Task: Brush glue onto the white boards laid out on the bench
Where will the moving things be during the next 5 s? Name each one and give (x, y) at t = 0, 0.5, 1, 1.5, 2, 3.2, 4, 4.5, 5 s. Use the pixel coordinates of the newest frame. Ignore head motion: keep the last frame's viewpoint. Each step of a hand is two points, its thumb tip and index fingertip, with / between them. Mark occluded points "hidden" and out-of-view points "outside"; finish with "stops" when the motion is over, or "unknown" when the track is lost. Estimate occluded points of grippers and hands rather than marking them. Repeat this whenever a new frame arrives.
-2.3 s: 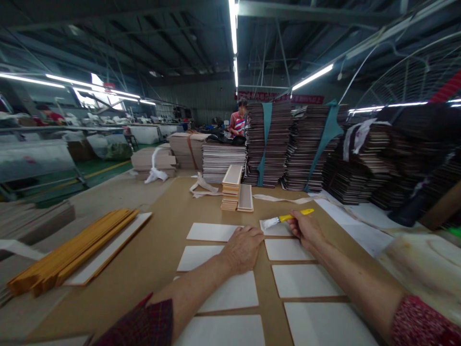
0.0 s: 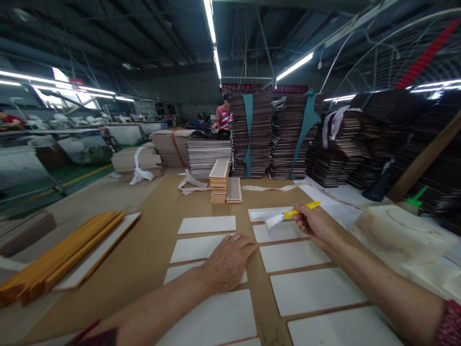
yellow-handled glue brush: (292, 213) (283, 219) (289, 219) (318, 215) (332, 213) (297, 242) (346, 234) (365, 238) (327, 272)
left hand: (245, 261)/(259, 251) (248, 264)/(262, 251) (247, 264)/(261, 250) (245, 260)/(261, 248) (245, 260)/(262, 249) (258, 298)/(272, 281) (255, 293)/(273, 281) (256, 293)/(273, 277) outside/(288, 324)
right hand: (294, 203)/(293, 209) (284, 209)/(284, 216) (289, 208)/(289, 215) (316, 206)/(317, 212) (330, 204)/(332, 211) (296, 230)/(298, 241) (342, 223)/(347, 236) (361, 230)/(363, 237) (327, 260)/(328, 267)

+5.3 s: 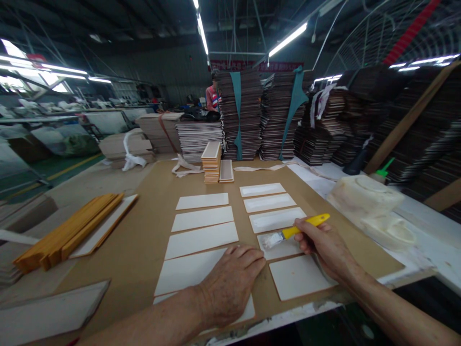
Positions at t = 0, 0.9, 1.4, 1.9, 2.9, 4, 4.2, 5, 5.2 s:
yellow-handled glue brush: (295, 231) (348, 227) (368, 223) (336, 265) (369, 258) hidden hidden (198, 190) (199, 191)
left hand: (258, 285)/(269, 266) (255, 283)/(269, 265) (253, 284)/(268, 264) (264, 345)/(287, 306) outside/(286, 304) (248, 318)/(261, 291) (184, 246)/(200, 239) (173, 222)/(182, 216) (173, 222)/(182, 218)
right hand: (294, 219)/(298, 228) (345, 219)/(347, 230) (363, 216)/(367, 225) (334, 252)/(333, 257) (362, 247)/(368, 256) unknown

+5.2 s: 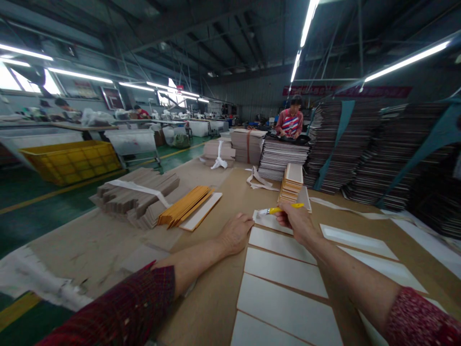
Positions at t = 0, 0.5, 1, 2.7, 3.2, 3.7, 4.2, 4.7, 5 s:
yellow-handled glue brush: (279, 210) (280, 211) (305, 216) (324, 224) (322, 223) (290, 228) (285, 231) (315, 238) (334, 241)
left hand: (249, 229)/(255, 228) (248, 229)/(255, 228) (247, 227)/(255, 227) (247, 228)/(255, 227) (243, 229)/(256, 229) (239, 248)/(251, 247) stops
right hand: (277, 201)/(277, 206) (278, 204)/(278, 208) (301, 208)/(301, 212) (320, 213)/(320, 219) (321, 216)/(318, 220) (286, 219)/(285, 224) (280, 220)/(281, 226) (309, 226)/(311, 234) (328, 231)/(330, 239)

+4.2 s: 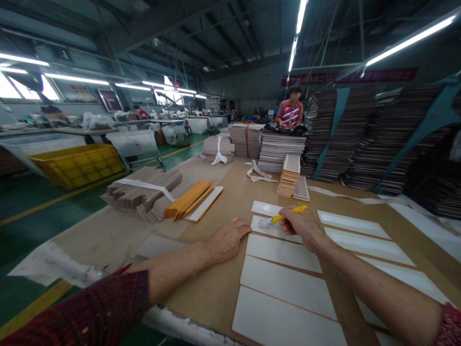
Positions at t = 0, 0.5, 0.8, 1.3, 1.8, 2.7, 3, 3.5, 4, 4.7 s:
yellow-handled glue brush: (283, 217) (311, 222) (329, 224) (333, 223) (294, 234) (299, 240) (320, 245) (345, 249) (341, 249) (284, 264)
left hand: (240, 237)/(252, 234) (239, 236)/(252, 234) (239, 235)/(252, 233) (239, 235)/(252, 233) (235, 267)/(251, 264) (234, 269)/(250, 263) (234, 266)/(250, 262) (234, 266)/(250, 262) (233, 277)/(250, 274) (228, 307)/(246, 297)
right hand: (278, 208)/(279, 214) (305, 212)/(307, 219) (323, 216)/(325, 223) (330, 217)/(329, 220) (291, 227)/(289, 230) (295, 235)/(295, 237) (316, 237)/(316, 242) (339, 241)/(338, 245) (333, 244)/(332, 245) (279, 255)/(279, 257)

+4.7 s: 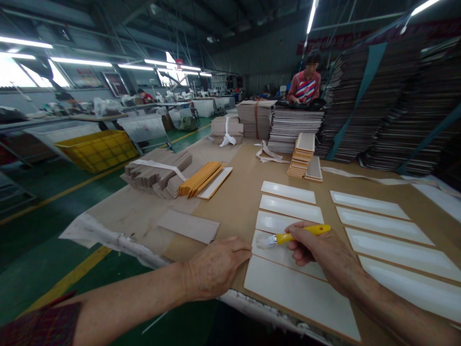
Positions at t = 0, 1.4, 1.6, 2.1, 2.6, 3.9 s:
yellow-handled glue brush: (292, 236) (370, 248) (311, 237) (314, 242) (370, 261) (310, 279)
left hand: (239, 269)/(255, 263) (240, 265)/(259, 260) (240, 265)/(258, 261) (239, 265)/(257, 261) (241, 261)/(259, 259) (242, 296)/(253, 289)
right hand: (288, 227)/(288, 230) (357, 236)/(357, 246) (305, 229)/(304, 232) (308, 233)/(310, 239) (360, 251)/(358, 254) (312, 266)/(298, 272)

